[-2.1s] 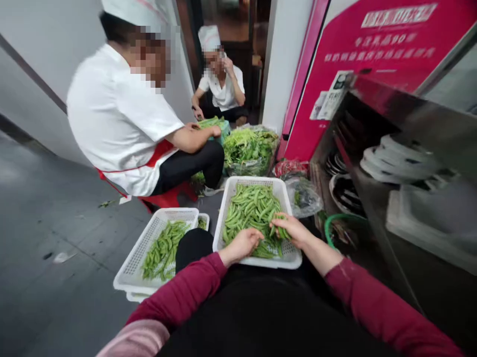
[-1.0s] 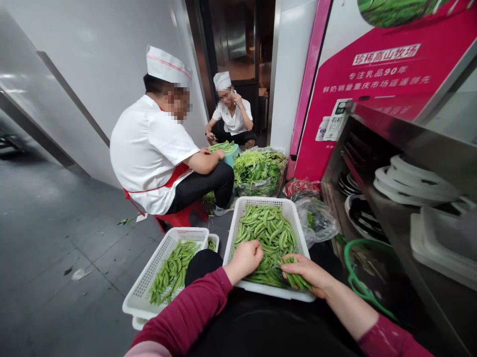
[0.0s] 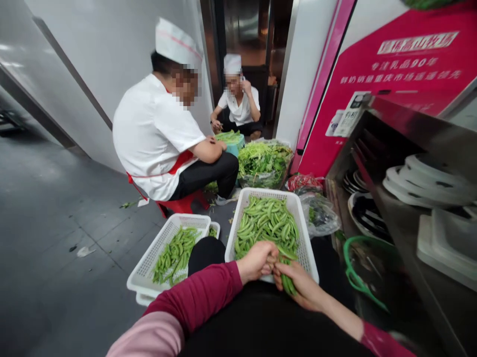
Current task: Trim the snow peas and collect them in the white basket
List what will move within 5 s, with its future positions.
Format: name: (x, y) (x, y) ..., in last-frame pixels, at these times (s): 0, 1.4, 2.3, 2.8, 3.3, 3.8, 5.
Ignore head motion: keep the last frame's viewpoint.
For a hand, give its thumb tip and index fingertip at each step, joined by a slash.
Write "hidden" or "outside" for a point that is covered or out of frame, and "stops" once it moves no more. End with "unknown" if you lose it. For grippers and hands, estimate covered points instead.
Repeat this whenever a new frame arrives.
bunch of green snow peas: (286, 275) (271, 221) hidden hidden hidden hidden (290, 246)
left hand: (273, 251)/(269, 253) (269, 269)/(274, 273) (262, 253)/(267, 248) (271, 260)/(270, 261) (282, 265)/(280, 272) (275, 270)/(274, 272) (277, 254)/(278, 263)
right hand: (276, 262)/(278, 267) (264, 216)/(261, 211) (293, 250)/(292, 254) (287, 251)/(284, 256) unknown

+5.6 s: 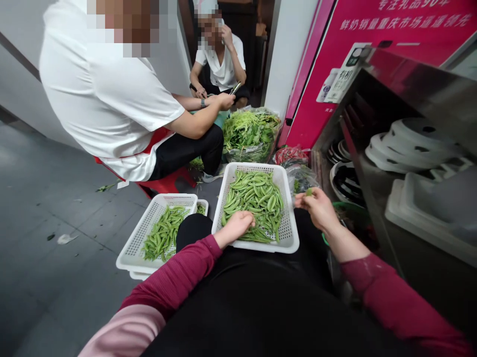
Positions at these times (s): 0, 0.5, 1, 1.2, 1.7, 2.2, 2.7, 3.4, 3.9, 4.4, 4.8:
bunch of green snow peas: hidden hidden (272, 214) (271, 214) (272, 223) (273, 225) (286, 194) (282, 210) (278, 224) (277, 228) (276, 222)
left hand: (252, 220)/(255, 225) (252, 215)/(249, 227) (263, 223)/(265, 226) (264, 224)/(264, 230) (248, 206)/(250, 212) (262, 230)/(259, 231) (253, 217)/(245, 226) (257, 225)/(252, 230) (260, 220)/(262, 220) (265, 221)/(260, 227) (255, 229)/(256, 233)
right hand: (298, 198)/(297, 198) (270, 223)/(269, 226) (275, 205)/(276, 208) (273, 205)/(274, 210) (265, 214)/(263, 219) (267, 226)/(271, 230) (282, 199)/(278, 197) (272, 221)/(268, 223) (285, 228)/(284, 231) (283, 230)/(281, 233) (271, 222)/(268, 220)

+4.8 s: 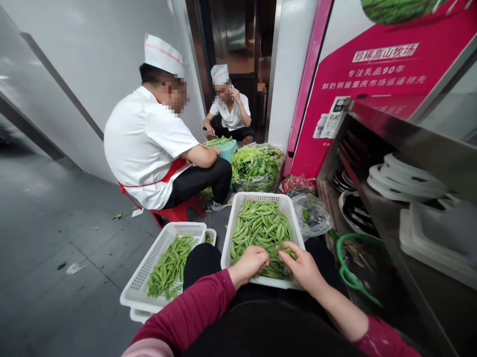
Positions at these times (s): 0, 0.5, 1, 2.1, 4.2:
left hand: (266, 260)/(266, 264) (272, 254)/(282, 258) (274, 248)/(273, 254) (259, 253)/(265, 247) (268, 260)/(276, 259)
right hand: (281, 252)/(278, 251) (286, 248)/(282, 245) (281, 253)/(284, 252) (293, 247)/(291, 244) (282, 249)/(282, 248)

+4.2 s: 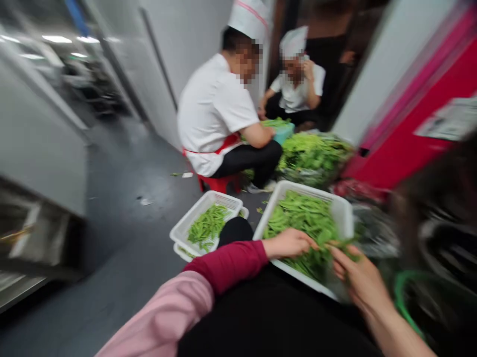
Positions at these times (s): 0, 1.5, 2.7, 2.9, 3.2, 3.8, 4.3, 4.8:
bunch of green snow peas: (339, 246) hidden (338, 248) (369, 249) (348, 249) (335, 243) (337, 252) (339, 260)
left hand: (310, 253)/(319, 255) (302, 234)/(294, 240) (312, 246)/(310, 250) (302, 241)/(305, 245) (319, 248)/(325, 254) (321, 234)/(319, 243) (297, 231)/(287, 238) (302, 245)/(299, 251)
right hand: (332, 249)/(331, 248) (318, 252)/(311, 253) (334, 244)/(333, 241) (356, 242)/(353, 239) (345, 243)/(340, 241) (328, 236)/(331, 240) (316, 250)/(312, 251) (325, 251)/(320, 251)

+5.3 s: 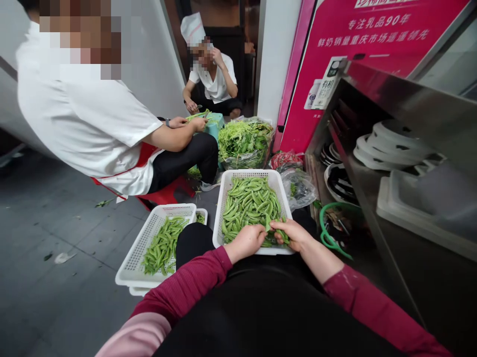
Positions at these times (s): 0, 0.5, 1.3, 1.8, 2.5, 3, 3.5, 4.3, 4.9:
bunch of green snow peas: (280, 236) (284, 239) (275, 235) (276, 229) (277, 221) (270, 237) (283, 248) (281, 238) (279, 232)
left hand: (266, 234)/(266, 240) (246, 216)/(251, 217) (263, 237)/(260, 243) (245, 219)/(239, 230) (264, 231)/(269, 231) (254, 230)/(253, 230) (261, 251)/(262, 252) (242, 222)/(239, 232) (266, 238)/(267, 240)
right hand: (269, 224)/(273, 227) (274, 236)/(274, 234) (265, 237)/(266, 237) (266, 222)/(264, 221) (271, 219)/(267, 215) (269, 236)/(262, 225) (274, 248)/(267, 242) (266, 232)/(269, 228) (270, 223)/(274, 226)

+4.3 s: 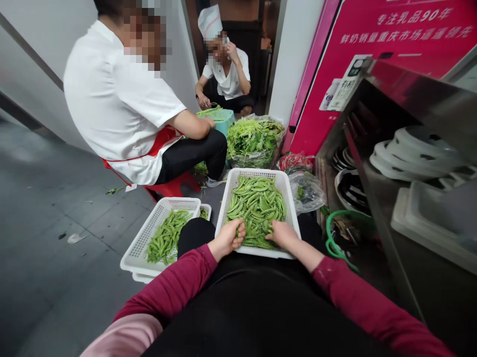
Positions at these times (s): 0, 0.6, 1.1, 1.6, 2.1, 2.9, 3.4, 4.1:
bunch of green snow peas: (284, 241) (283, 234) (281, 235) (286, 247) (285, 247) (283, 236) (281, 230) (286, 248)
left hand: (246, 221)/(242, 231) (269, 239)/(270, 241) (268, 243)/(267, 248) (264, 239)/(268, 235) (271, 243)/(267, 249) (254, 226)/(249, 236) (271, 236)/(272, 238) (262, 231)/(271, 226)
right hand: (269, 233)/(272, 229) (275, 225)/(279, 228) (272, 225)/(276, 228) (277, 243)/(273, 246) (273, 251)/(276, 250) (274, 230)/(272, 230) (271, 224)/(273, 224) (276, 246)/(276, 242)

